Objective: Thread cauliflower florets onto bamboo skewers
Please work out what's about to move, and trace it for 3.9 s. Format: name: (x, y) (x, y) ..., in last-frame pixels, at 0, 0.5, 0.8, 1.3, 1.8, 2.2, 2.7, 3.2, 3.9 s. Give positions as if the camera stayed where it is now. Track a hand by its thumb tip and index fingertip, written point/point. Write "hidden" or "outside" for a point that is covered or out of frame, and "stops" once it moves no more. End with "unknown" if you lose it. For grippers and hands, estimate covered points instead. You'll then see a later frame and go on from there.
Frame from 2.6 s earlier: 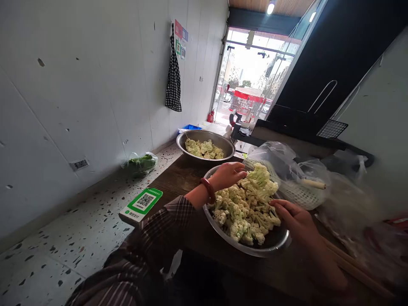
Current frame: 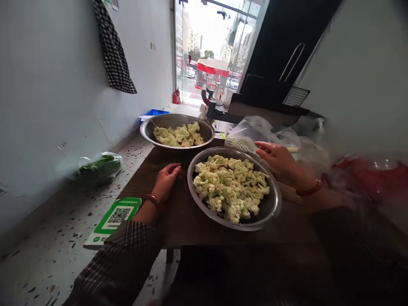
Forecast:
bamboo skewer: hidden hidden hidden hidden (322, 190) (285, 162) (260, 155) (262, 157) (254, 172)
cauliflower floret: hidden hidden hidden hidden hidden hidden hidden (241, 153) (251, 156)
left hand: (184, 167)/(182, 166) (190, 145)/(188, 143) (247, 150)/(246, 148) (250, 149)/(250, 148) (234, 163)/(232, 161) (235, 169)/(234, 165) (239, 163)/(237, 160) (239, 150)/(235, 151) (251, 155)/(243, 153)
right hand: (257, 151)/(254, 144) (296, 184)/(290, 182) (283, 200)/(276, 196) (286, 208)/(286, 212) (323, 192)/(318, 188) (284, 158)/(278, 154) (262, 144)/(258, 142) (264, 147)/(259, 144) (258, 177)/(248, 171)

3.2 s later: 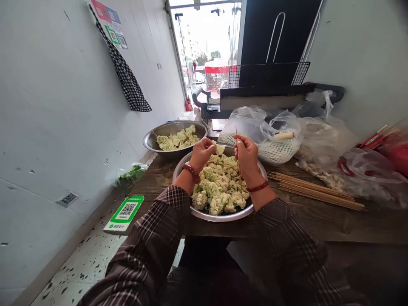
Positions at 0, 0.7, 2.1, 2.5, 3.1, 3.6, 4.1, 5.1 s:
bamboo skewer: (238, 151) (226, 167) (230, 164) (228, 163) (230, 164) (229, 164) (226, 164) (233, 170)
cauliflower floret: (219, 150) (221, 151) (225, 149) (224, 150) (226, 150) (224, 151) (219, 152) (228, 154)
left hand: (217, 147)/(213, 148) (218, 151)/(216, 150) (223, 154)/(218, 152) (221, 151)/(217, 152) (224, 155)/(220, 155) (223, 152)/(219, 161) (217, 153)/(213, 162) (226, 152)/(221, 165)
right hand: (238, 141)/(234, 138) (228, 171)/(223, 167) (232, 168)/(225, 162) (231, 169)/(224, 162) (232, 168)/(226, 163) (231, 170)/(224, 164) (228, 168)/(221, 165) (234, 175)/(230, 170)

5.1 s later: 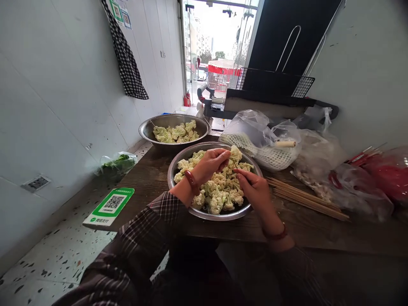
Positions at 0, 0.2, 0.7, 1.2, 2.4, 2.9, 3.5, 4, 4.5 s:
bamboo skewer: (237, 170) (236, 169) (245, 172) (244, 171) (243, 174) (232, 174) stops
cauliflower floret: (235, 154) (235, 153) (247, 165) (247, 162) (248, 172) (237, 172) stops
cauliflower floret: hidden hidden hidden hidden (225, 150) (221, 151) (221, 152) (220, 153) (215, 152)
left hand: (234, 151)/(226, 163) (234, 151)/(224, 163) (244, 163)/(232, 173) (224, 165)/(225, 167) (229, 154)/(228, 146) (224, 156)/(223, 147) (222, 156)/(224, 153) (223, 158)/(222, 149) (218, 155)/(218, 144)
right hand: (237, 175)/(232, 170) (237, 175)/(231, 170) (242, 173)/(243, 185) (242, 171)/(239, 178) (244, 179)/(236, 185) (233, 180)/(235, 195) (232, 183)/(233, 196) (232, 183)/(236, 198) (232, 183)/(235, 198)

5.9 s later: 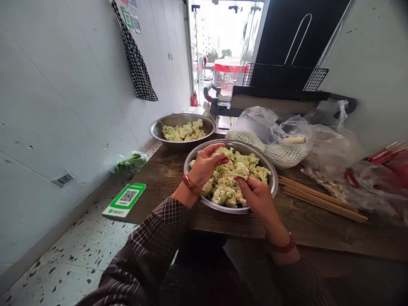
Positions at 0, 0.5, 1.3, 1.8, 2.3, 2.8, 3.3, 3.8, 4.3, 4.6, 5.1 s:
cauliflower floret: (223, 152) (223, 151) (225, 153) (226, 154) (225, 155) (225, 154) (225, 154) (238, 166) (240, 164) (236, 163) (240, 166)
left hand: (227, 153)/(224, 146) (227, 153)/(221, 149) (230, 157)/(225, 151) (233, 159)/(228, 154) (232, 158)/(227, 154) (229, 158)/(227, 153) (229, 159)/(228, 154) (238, 169)/(238, 164) (239, 163)/(239, 166) (235, 158)/(233, 163) (242, 164)/(237, 169)

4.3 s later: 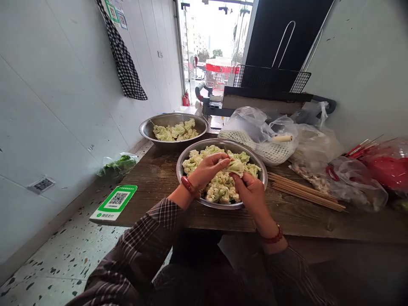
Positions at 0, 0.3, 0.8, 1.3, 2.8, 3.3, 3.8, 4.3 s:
bamboo skewer: (233, 169) (231, 170) (233, 173) (247, 167) (246, 169) (245, 169) (231, 174) (231, 174)
cauliflower floret: (237, 167) (233, 166) (236, 169) (250, 163) (248, 163) (248, 163) (232, 169) (231, 170)
cauliflower floret: (232, 162) (228, 161) (232, 165) (249, 157) (247, 157) (247, 157) (226, 166) (224, 168)
left hand: (231, 161)/(231, 164) (227, 156)/(225, 161) (233, 162)/(230, 167) (217, 153)/(218, 153) (216, 181)/(222, 184) (216, 155)/(217, 155) (216, 147)/(212, 148) (215, 148)/(211, 149)
right hand: (232, 175)/(237, 190) (232, 177)/(232, 189) (235, 178)/(240, 192) (245, 170)/(239, 174) (245, 170)/(242, 182) (245, 171)/(238, 173) (230, 177)/(235, 190) (231, 178)/(235, 190)

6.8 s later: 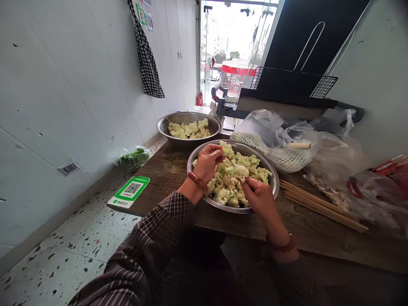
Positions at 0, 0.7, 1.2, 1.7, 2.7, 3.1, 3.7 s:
bamboo skewer: (243, 178) (243, 178) (243, 178) (242, 178) (246, 176) (248, 176) (255, 172)
cauliflower floret: (242, 173) (243, 173) (244, 173) (243, 173) (246, 170) (248, 171) (260, 166)
cauliflower floret: (236, 170) (237, 170) (237, 171) (237, 171) (241, 166) (244, 165) (255, 160)
cauliflower floret: (227, 150) (229, 150) (229, 151) (230, 152) (238, 155) (242, 157) (257, 153)
left hand: (225, 150)/(221, 150) (230, 153)/(225, 153) (230, 155)/(226, 156) (232, 155)/(228, 158) (242, 158)/(237, 166) (245, 161)/(238, 170) (233, 156)/(238, 159)
right hand: (242, 182)/(248, 195) (242, 183)/(250, 196) (242, 183)/(250, 196) (242, 182)/(252, 196) (243, 179)/(246, 192) (243, 178)/(251, 195) (256, 174)/(249, 176)

